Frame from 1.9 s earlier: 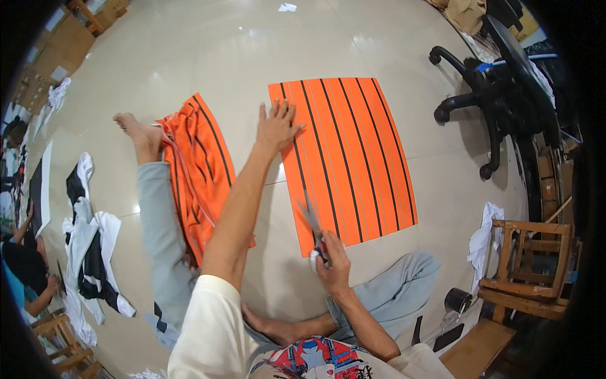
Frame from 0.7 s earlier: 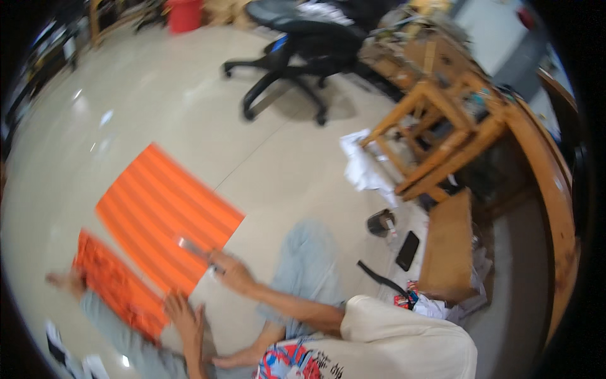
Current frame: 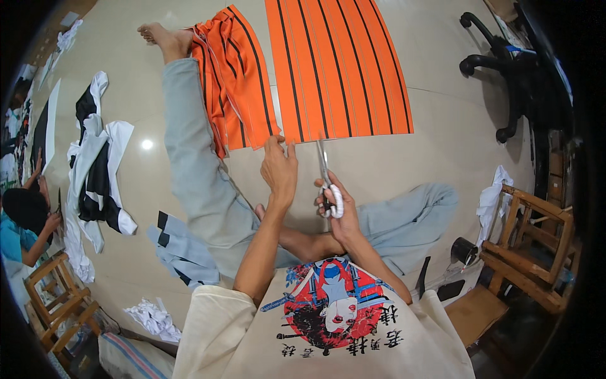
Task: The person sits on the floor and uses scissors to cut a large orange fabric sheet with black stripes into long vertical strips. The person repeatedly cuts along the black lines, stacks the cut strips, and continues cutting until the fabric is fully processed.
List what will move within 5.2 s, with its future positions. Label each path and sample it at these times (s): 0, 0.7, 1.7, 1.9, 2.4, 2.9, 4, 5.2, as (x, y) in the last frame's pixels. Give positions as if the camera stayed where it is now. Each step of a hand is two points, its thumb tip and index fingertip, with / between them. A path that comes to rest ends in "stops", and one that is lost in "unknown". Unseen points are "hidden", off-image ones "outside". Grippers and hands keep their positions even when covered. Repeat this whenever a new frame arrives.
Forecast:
scissors with white-wrapped handle: (327, 180) (318, 172) (317, 177) (316, 168) (314, 159) (312, 145) (310, 133) (307, 102)
right hand: (326, 192)/(328, 172) (315, 182)/(318, 162) (313, 186)/(317, 166) (312, 177)/(317, 158) (308, 168)/(313, 149) (305, 152)/(310, 137) (304, 137)/(309, 126) (300, 108)/(306, 98)

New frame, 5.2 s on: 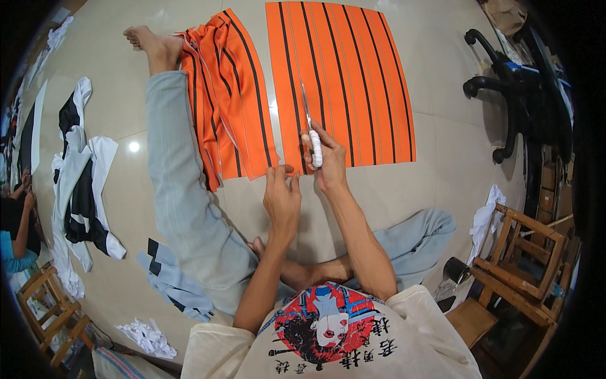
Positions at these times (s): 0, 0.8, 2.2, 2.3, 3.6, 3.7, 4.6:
scissors with white-wrapped handle: (311, 129) (309, 114) (309, 90) (308, 88) (304, 67) (304, 66) (302, 48)
right hand: (304, 136)/(309, 123) (302, 119)/(307, 109) (302, 95)/(306, 87) (302, 93)/(306, 85) (297, 71)/(303, 67) (296, 69)/(302, 65) (294, 51)/(299, 49)

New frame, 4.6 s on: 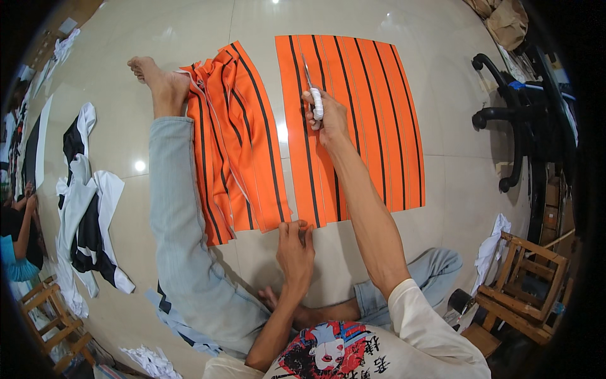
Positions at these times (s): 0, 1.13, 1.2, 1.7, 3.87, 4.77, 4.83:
scissors with white-wrapped handle: (312, 89) (305, 75) (305, 73) (306, 63) (349, 225) (338, 278) (337, 278)
orange fabric sheet with black stripes: (352, 124) (348, 128) (348, 126) (350, 123) (363, 162) (359, 164) (359, 166)
orange fabric strip with black stripe: hidden (299, 134) (299, 132) (301, 129) (259, 139) stops
left hand: (308, 229)/(302, 226) (308, 237)/(302, 233) (307, 235)/(302, 231) (308, 232)/(301, 227) (323, 262)/(312, 239) (314, 242)/(306, 234) (314, 243)/(306, 234)
right hand: (303, 93)/(308, 88) (298, 77)/(301, 75) (299, 75)/(302, 73) (301, 63)/(300, 68) (348, 240)/(362, 221) (336, 291)/(337, 268) (336, 291)/(337, 269)

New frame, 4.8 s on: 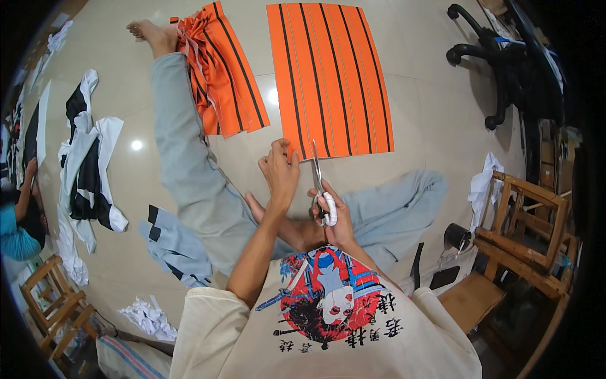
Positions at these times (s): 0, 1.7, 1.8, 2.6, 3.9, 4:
scissors with white-wrapped handle: (321, 188) (317, 174) (318, 176) (317, 161) (312, 136) (312, 132)
right hand: (319, 200)/(321, 181) (314, 184)/(317, 166) (314, 185)/(317, 167) (313, 168)/(315, 154) (307, 145)/(310, 134) (308, 138)/(310, 128)

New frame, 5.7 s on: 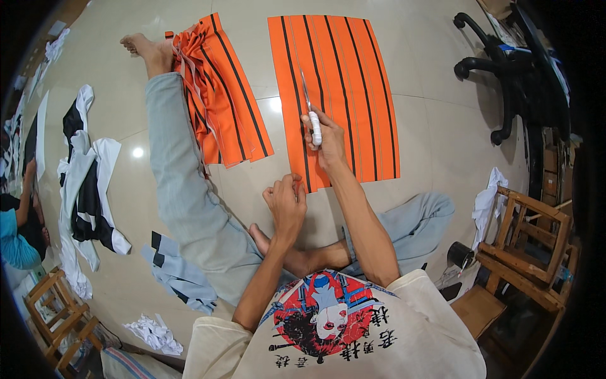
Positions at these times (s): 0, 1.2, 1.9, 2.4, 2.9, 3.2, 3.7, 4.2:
scissors with white-wrapped handle: (311, 112) (308, 76) (305, 63) (304, 54) (302, 52) (301, 43) (298, 37) (296, 34)
right hand: (303, 117)/(308, 107) (300, 79)/(303, 76) (297, 65)/(301, 64) (297, 56)/(300, 55) (296, 52)/(298, 52) (294, 44)/(297, 43) (292, 38)/(294, 38) (291, 40)/(297, 30)

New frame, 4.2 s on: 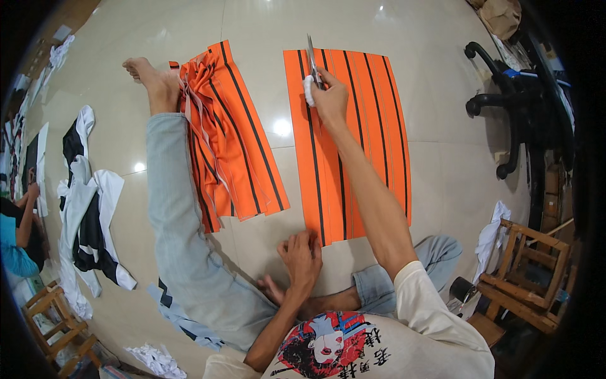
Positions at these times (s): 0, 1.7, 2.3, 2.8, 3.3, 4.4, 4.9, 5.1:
scissors with white-wrapped handle: (313, 74) (360, 264) (369, 218) (324, 193) (342, 230) (334, 251) stops
orange fabric sheet with black stripes: (351, 140) (365, 146) (363, 140) (324, 117) (333, 131) (335, 139) stops
orange fabric strip with black stripe: (312, 146) (263, 162) stops
left hand: (316, 240)/(312, 234) (310, 214)/(296, 196) (343, 110)/(330, 84) (293, 90)/(281, 63) (294, 235)/(282, 224) (303, 216)/(296, 208) stops
right hand: (308, 81)/(314, 69) (357, 277)/(369, 253) (365, 241)/(378, 218) (326, 218)/(336, 190) (335, 249)/(345, 223) (332, 264)/(334, 240) stops

